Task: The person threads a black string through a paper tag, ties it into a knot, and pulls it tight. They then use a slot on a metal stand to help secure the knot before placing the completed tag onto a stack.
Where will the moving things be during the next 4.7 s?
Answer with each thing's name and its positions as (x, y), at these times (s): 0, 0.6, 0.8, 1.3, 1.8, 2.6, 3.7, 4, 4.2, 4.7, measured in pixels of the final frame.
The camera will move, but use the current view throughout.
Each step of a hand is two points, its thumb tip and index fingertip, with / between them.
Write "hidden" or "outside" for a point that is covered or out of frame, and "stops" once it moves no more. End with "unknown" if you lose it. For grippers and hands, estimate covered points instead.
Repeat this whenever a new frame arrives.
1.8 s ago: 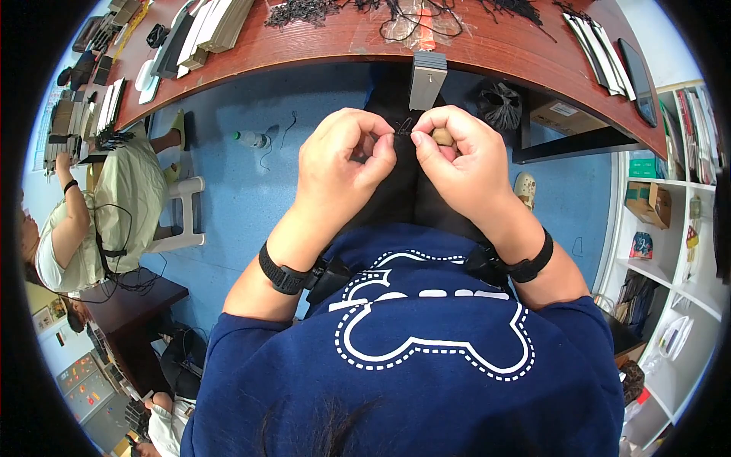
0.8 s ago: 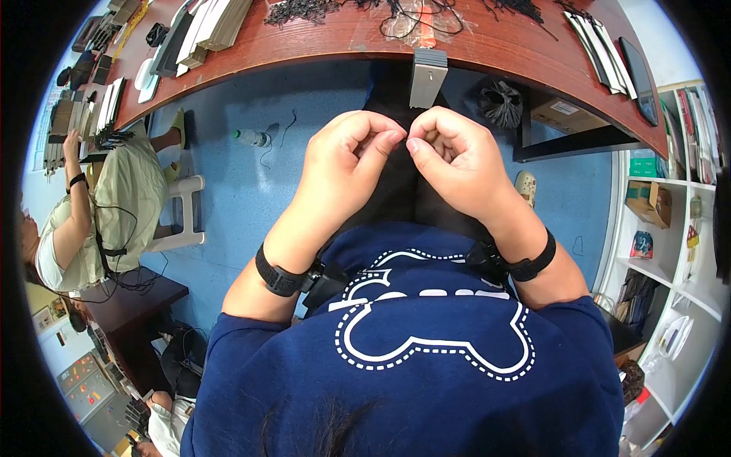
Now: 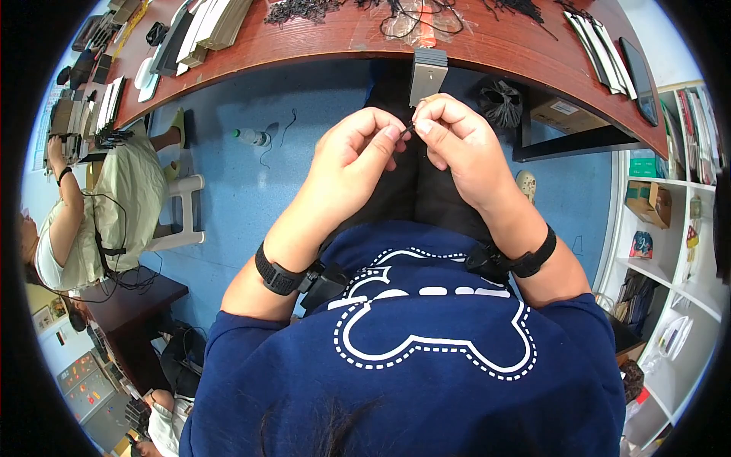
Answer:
left hand: (396, 131)/(403, 132) (400, 140)/(395, 130) (396, 143)/(391, 130) (403, 137)/(402, 134) (405, 143)/(397, 134) (382, 139)/(390, 136) (397, 136)/(399, 134) (397, 127)/(398, 134) (400, 124)/(402, 130) (405, 128)/(408, 131)
right hand: (420, 126)/(418, 131) (418, 129)/(419, 134) (420, 135)/(421, 140) (417, 130)/(424, 132) (414, 133)/(416, 135) (423, 123)/(419, 128) (416, 125)/(415, 127) (414, 132)/(423, 131) stops

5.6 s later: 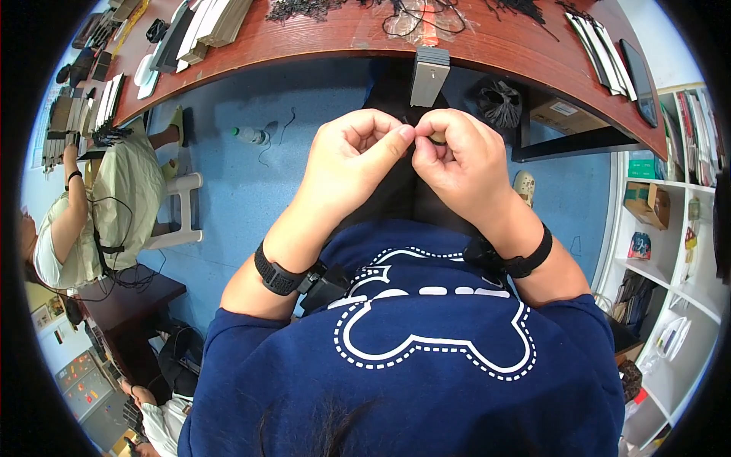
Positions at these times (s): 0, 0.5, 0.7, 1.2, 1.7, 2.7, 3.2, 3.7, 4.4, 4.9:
black string: (412, 128) (416, 124) (413, 124) (410, 128) (409, 124) (411, 125) (406, 128) (402, 118) (418, 112) (435, 96)
left hand: (407, 135)/(407, 137) (402, 130)/(401, 136) (403, 130)/(401, 134) (403, 135)/(399, 139) (396, 125)/(397, 133) (394, 121)/(396, 131) (395, 125)/(396, 134) (391, 115)/(394, 124) (333, 36)/(326, 35) (387, 97)/(395, 95)
right hand: (419, 142)/(426, 135) (427, 140)/(436, 130) (420, 141)/(428, 133) (420, 141)/(427, 132) (418, 138)/(425, 128) (412, 137)/(423, 124) (415, 140)/(421, 131) (418, 130)/(419, 128) (446, 113)/(440, 120) (456, 99)/(449, 104)

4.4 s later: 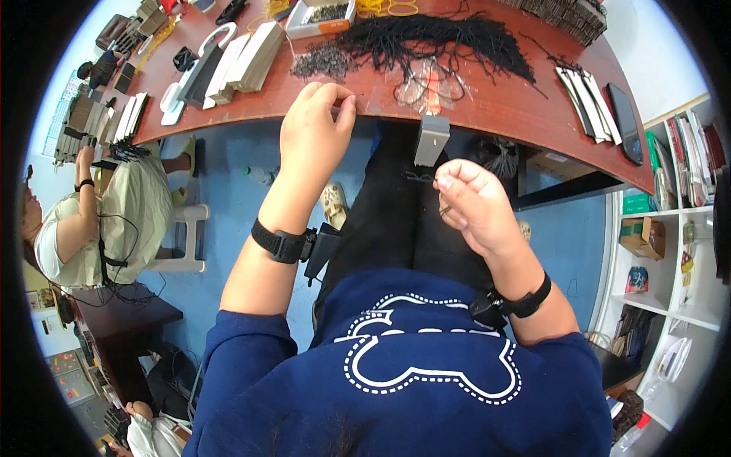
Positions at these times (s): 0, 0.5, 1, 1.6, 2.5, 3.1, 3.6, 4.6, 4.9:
black string: (420, 177) (434, 165) (422, 182) (423, 182) (421, 189) (431, 171) (437, 165) (433, 170) (432, 170)
small metal safety pin: hidden hidden (401, 171) (408, 177) (418, 185) (426, 172) (431, 161) (430, 166) (430, 167)
left hand: (351, 102)/(345, 101) (395, 163)/(402, 160) (412, 177)/(420, 172) (407, 179)/(413, 170) (412, 184)/(415, 177) (355, 91)/(346, 88) (423, 161)/(429, 151) (424, 172)/(423, 167) (423, 171)/(423, 167)
right hand: (443, 179)/(438, 184) (451, 167)/(446, 171) (432, 189)/(430, 182) (431, 185)/(423, 195) (425, 192)/(421, 201) (438, 178)/(435, 180) (447, 170)/(444, 169) (438, 175)/(439, 178) (437, 176)/(437, 178)

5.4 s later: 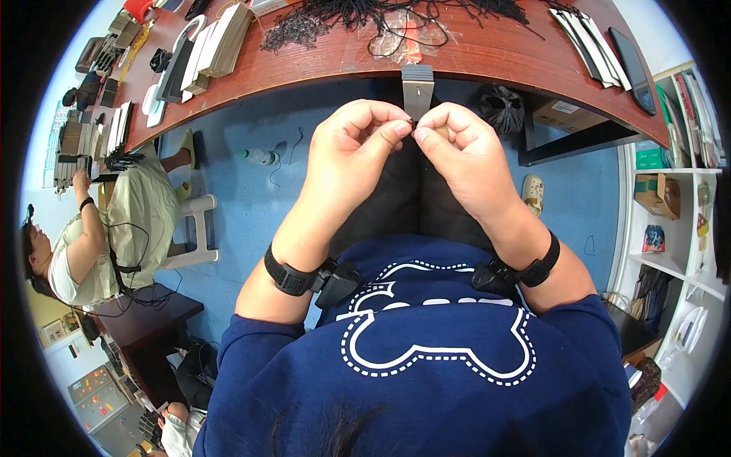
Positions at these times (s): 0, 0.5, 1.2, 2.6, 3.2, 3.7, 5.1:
black string: (413, 125) (413, 135) (419, 121) (421, 123) (414, 127) (413, 135) (401, 162)
left hand: (403, 124)/(404, 119) (398, 130)/(403, 116) (407, 137)/(404, 137) (411, 132)/(404, 129) (404, 132)/(406, 125) (401, 135)/(396, 129) (409, 163)/(408, 167)
right hand: (418, 132)/(419, 135) (417, 137)/(418, 140) (430, 122)/(430, 125) (429, 127)/(437, 133) (432, 131)/(426, 127) (419, 141)/(416, 137) (417, 160)/(418, 152)

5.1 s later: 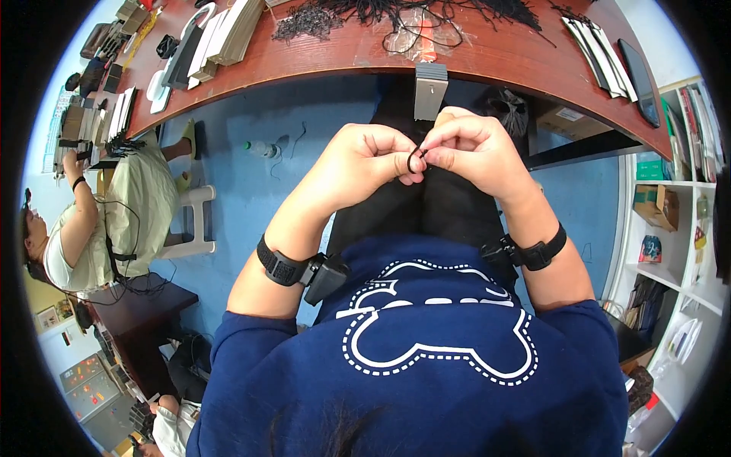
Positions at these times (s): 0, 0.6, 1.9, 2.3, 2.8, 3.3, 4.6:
black string: (412, 159) (415, 144) (442, 137) (432, 136) (424, 140) (424, 148) (426, 139)
left hand: (421, 160)/(419, 164) (407, 151)/(401, 152) (419, 144)/(413, 142) (422, 152)/(421, 135) (412, 145)/(410, 140) (411, 146)/(406, 140) (414, 151)/(410, 148)
right hand: (429, 157)/(430, 150) (423, 146)/(423, 142) (437, 139)/(442, 135) (435, 138)/(437, 129) (433, 146)/(430, 137) (435, 149)/(432, 124) (462, 117)/(445, 123)

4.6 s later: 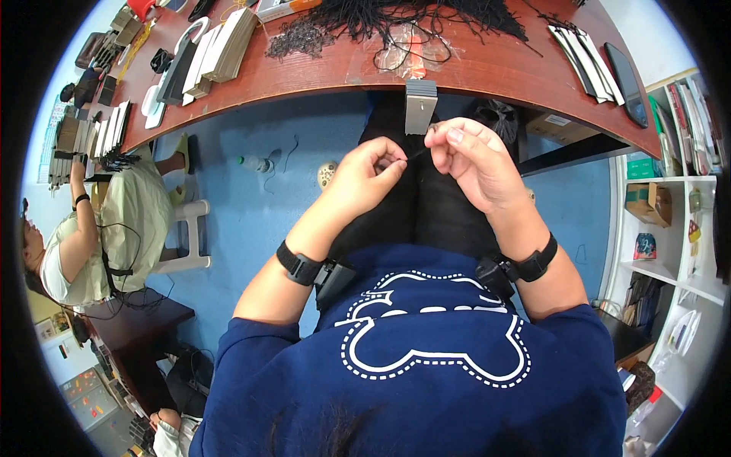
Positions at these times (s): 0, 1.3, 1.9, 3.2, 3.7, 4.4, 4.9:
black string: (417, 154) (429, 122) (433, 130) (434, 185) (412, 166) outside (553, 1)
gray paper tag: (419, 114) (425, 119) (428, 115) (446, 196) (413, 201) (580, 18) (603, 48)
bunch of gray paper tags: hidden hidden hidden hidden hidden (224, 20) (209, 14)
left hand: (405, 166)/(402, 162) (408, 133)/(407, 100) (412, 120)/(412, 106) (429, 194)/(439, 172) (405, 147)/(413, 159) (222, 24)/(212, 17) (224, 35)/(210, 27)
right hand: (452, 133)/(435, 139) (436, 135)/(437, 107) (438, 137)/(435, 149) (420, 182)/(422, 171) (427, 162)/(422, 175) (584, 48)/(587, 44) (563, 66)/(564, 54)

